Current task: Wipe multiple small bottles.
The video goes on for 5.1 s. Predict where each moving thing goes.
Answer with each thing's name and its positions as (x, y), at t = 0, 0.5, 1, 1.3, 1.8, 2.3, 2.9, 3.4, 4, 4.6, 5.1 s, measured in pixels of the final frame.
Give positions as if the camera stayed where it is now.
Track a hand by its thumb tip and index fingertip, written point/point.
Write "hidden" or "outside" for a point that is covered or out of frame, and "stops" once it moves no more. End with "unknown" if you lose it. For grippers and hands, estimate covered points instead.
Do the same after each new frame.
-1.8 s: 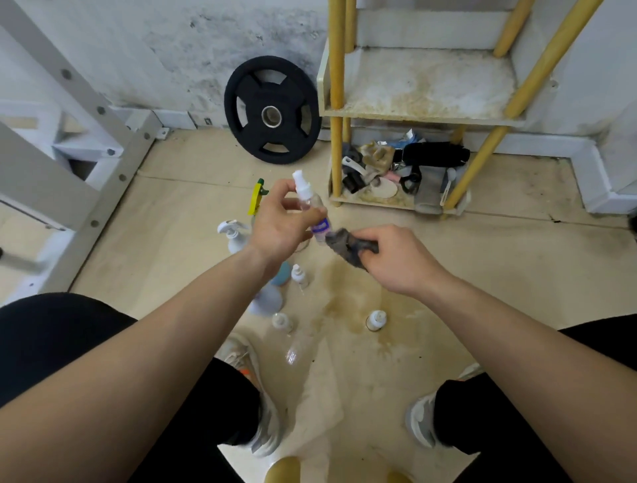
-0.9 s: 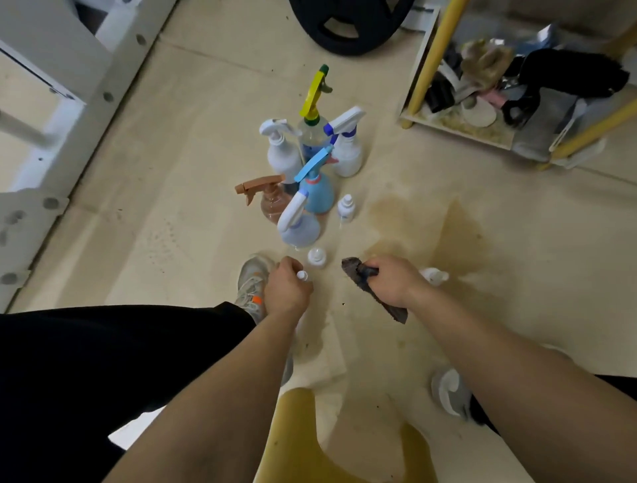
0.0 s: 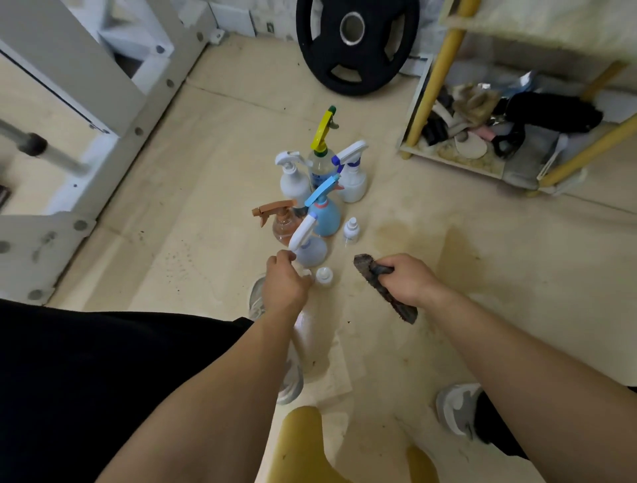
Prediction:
dark gray cleaning rag: (381, 287) (468, 286) (523, 305) (492, 306) (497, 306) (623, 225) outside outside (625, 106) (618, 99) (635, 92)
small white mist bottle with blue and orange label: (433, 296) (433, 296) (433, 296) (433, 296) (441, 291) (527, 249) (566, 181) (596, 152) (587, 120) (564, 111) (599, 115)
left hand: (308, 272)/(292, 255) (373, 275)/(358, 252) (428, 294)/(417, 262) (421, 310)/(425, 276) (453, 303)/(443, 289) (531, 263)/(529, 237) (621, 152)/(597, 161) outside/(633, 133) (556, 119)/(581, 87) (600, 100)/(548, 95) (599, 103)/(597, 101)
right hand: (389, 276)/(378, 285) (487, 281)/(466, 289) (538, 304)/(517, 309) (503, 305)/(492, 310) (504, 295)/(493, 304) outside/(615, 174) outside outside (631, 110)/(631, 67) (635, 116)/outside outside

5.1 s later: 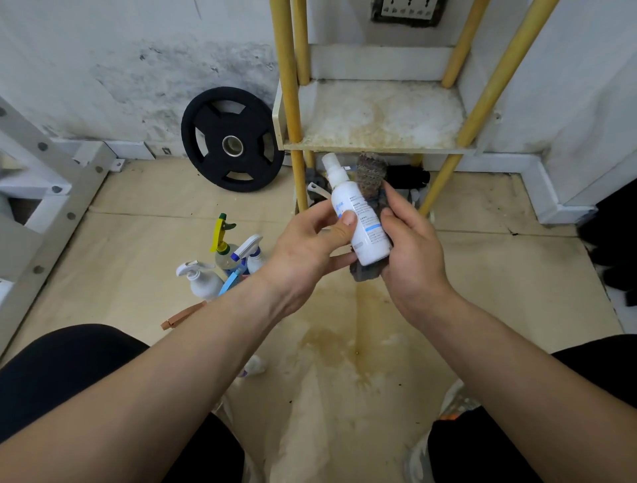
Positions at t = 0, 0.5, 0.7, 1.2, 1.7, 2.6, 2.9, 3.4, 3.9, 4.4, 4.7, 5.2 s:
dark gray cleaning rag: (374, 199) (364, 216) (368, 208) (394, 206) (375, 211) (390, 219) (386, 217) (381, 212) (363, 226) (374, 225) (384, 240) (387, 220)
small white mist bottle with blue and orange label: (358, 217) (344, 214) (345, 211) (368, 218) (350, 220) (354, 236) (360, 225) (358, 246) (338, 211) (353, 213) (365, 222) (360, 212)
left hand: (351, 213)/(358, 206) (336, 203)/(336, 198) (341, 206)/(331, 193) (359, 225)/(368, 179) (361, 230)/(363, 193) (357, 244)/(370, 219) (361, 246)/(356, 195) (367, 243)/(367, 200) (348, 207)/(344, 198) (332, 216)/(342, 194) (361, 241)/(371, 201) (372, 227)/(364, 199)
right hand: (380, 211)/(379, 179) (369, 218)/(361, 183) (369, 220)/(360, 189) (400, 199)/(391, 169) (374, 213)/(374, 177) (383, 212)/(381, 187) (382, 206)/(372, 187) (374, 212)/(367, 185) (362, 221)/(345, 203) (373, 212)/(356, 199) (387, 211)/(370, 196) (392, 202)/(371, 183)

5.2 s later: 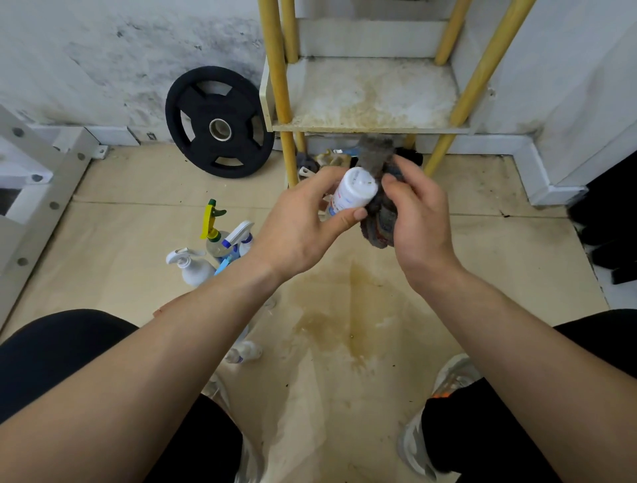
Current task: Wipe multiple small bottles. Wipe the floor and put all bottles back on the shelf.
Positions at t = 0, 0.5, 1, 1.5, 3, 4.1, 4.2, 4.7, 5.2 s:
dark gray cleaning rag: (379, 199) (379, 187) (378, 201) (377, 193) (300, 328) (333, 327) (349, 315) (376, 281) (343, 299)
small white mist bottle with blue and orange label: (352, 192) (353, 200) (353, 208) (355, 222) (238, 326) hidden hidden (260, 322) (260, 322)
left hand: (365, 206)/(356, 178) (375, 204)/(361, 205) (370, 214)/(370, 204) (345, 223)/(363, 196) (244, 322)/(236, 321) (255, 320)/(252, 307) (267, 313)/(263, 299) (322, 309)/(325, 307) (309, 315)/(312, 314)
right hand: (385, 180)/(363, 161) (384, 176)/(361, 165) (386, 183)/(361, 182) (376, 181)/(368, 163) (295, 309)/(292, 324) (332, 312)/(326, 316) (350, 302)/(345, 302) (366, 302)/(368, 281) (339, 322)/(331, 305)

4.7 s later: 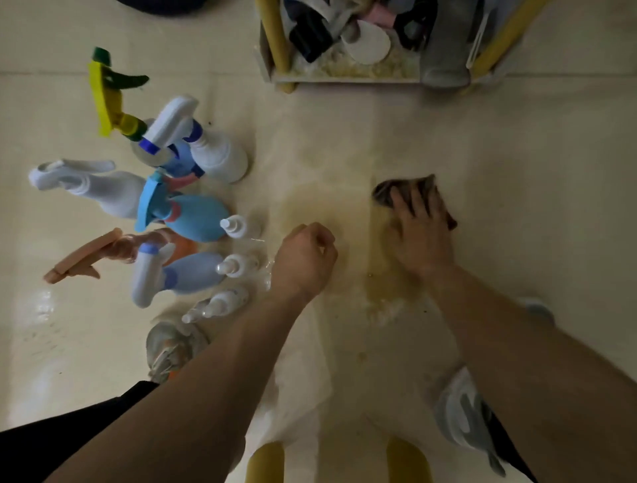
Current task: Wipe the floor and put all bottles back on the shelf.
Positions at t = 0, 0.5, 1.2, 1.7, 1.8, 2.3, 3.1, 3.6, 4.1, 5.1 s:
dark gray cleaning rag: (410, 196) (359, 225) (349, 364) (372, 367) (369, 351) (331, 154) (402, 140) (326, 310) (293, 317) (252, 281)
left hand: (328, 245)/(332, 242) (308, 255)/(312, 252) (294, 267)/(298, 262) (306, 277)/(312, 275) (302, 277)/(308, 275) (280, 256)/(287, 254) (297, 258)/(304, 259) (291, 243)/(298, 244) (205, 339)/(180, 343) (217, 306)/(205, 304)
right hand: (392, 227)/(396, 195) (353, 258)/(341, 231) (359, 371)/(349, 365) (375, 426)/(356, 379) (372, 397)/(352, 361) (313, 187)/(313, 152) (381, 165)/(393, 136) (334, 354)/(312, 325) (276, 285)/(296, 309) (219, 269)/(240, 255)

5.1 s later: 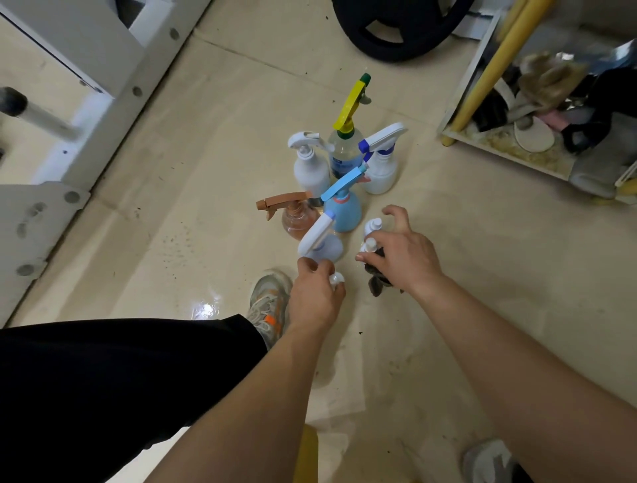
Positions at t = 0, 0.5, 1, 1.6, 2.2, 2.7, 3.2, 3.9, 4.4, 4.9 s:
dark gray cleaning rag: (378, 274) (370, 269) (467, 260) hidden hidden hidden hidden hidden hidden hidden
small clear bottle with purple label: hidden hidden (404, 253) outside hidden hidden hidden hidden hidden hidden
small white mist bottle with blue and orange label: (368, 248) (365, 243) (448, 233) hidden hidden hidden hidden hidden hidden hidden
small white mist bottle with blue label: (374, 227) (377, 229) (472, 206) hidden hidden hidden hidden hidden hidden hidden
small white mist bottle: (336, 280) (335, 284) (417, 270) outside hidden hidden hidden hidden hidden hidden
left hand: (340, 281)/(329, 275) (331, 283)/(318, 281) (421, 257)/(401, 241) unknown
right hand: (359, 253)/(375, 250) (355, 247)/(369, 248) (448, 217)/(467, 228) unknown

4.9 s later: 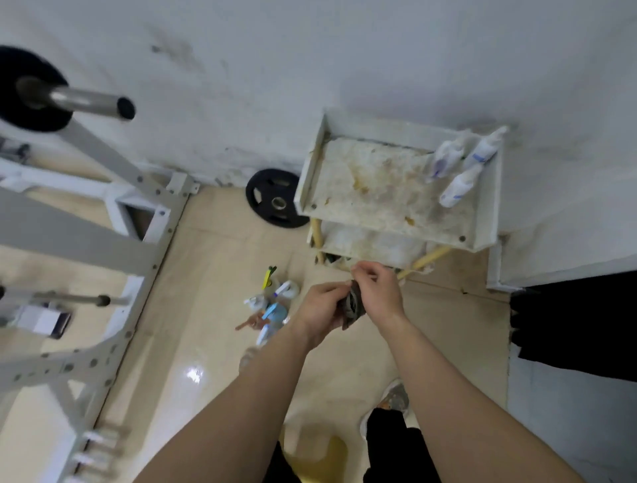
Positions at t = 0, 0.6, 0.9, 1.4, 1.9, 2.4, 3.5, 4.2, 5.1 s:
dark gray cleaning rag: (351, 304) (273, 344) (273, 344) hidden hidden hidden (418, 252) (419, 144) (428, 167)
brown trigger spray bottle: (256, 321) (256, 321) (256, 321) (256, 321) (247, 326) (234, 331) (304, 226) (361, 105) (350, 100)
lavender spray bottle with white trigger: (265, 335) (265, 335) (265, 335) (265, 335) (255, 337) (243, 345) (294, 254) (336, 152) (344, 162)
blue spray bottle with pink collar: (276, 314) (276, 314) (276, 314) (276, 314) (261, 320) (267, 321) (360, 266) (374, 163) (387, 161)
white trigger spray bottle: (257, 303) (257, 303) (257, 303) (257, 303) (257, 303) (257, 304) (367, 208) (389, 114) (394, 109)
left hand: (348, 287)/(360, 295) (253, 342)/(246, 342) (246, 361)/(239, 354) (267, 334)/(255, 322) (245, 338)/(240, 330) (235, 343)/(231, 331) (293, 221)/(288, 185) (349, 115)/(365, 92) (348, 136)/(352, 97)
right hand: (349, 264)/(348, 267) (268, 349)/(270, 340) (272, 347)/(270, 344) (282, 316)/(275, 308) (262, 312)/(260, 313) (256, 314)/(258, 306) (375, 226)/(378, 225) (395, 116)/(392, 114) (414, 132)/(413, 115)

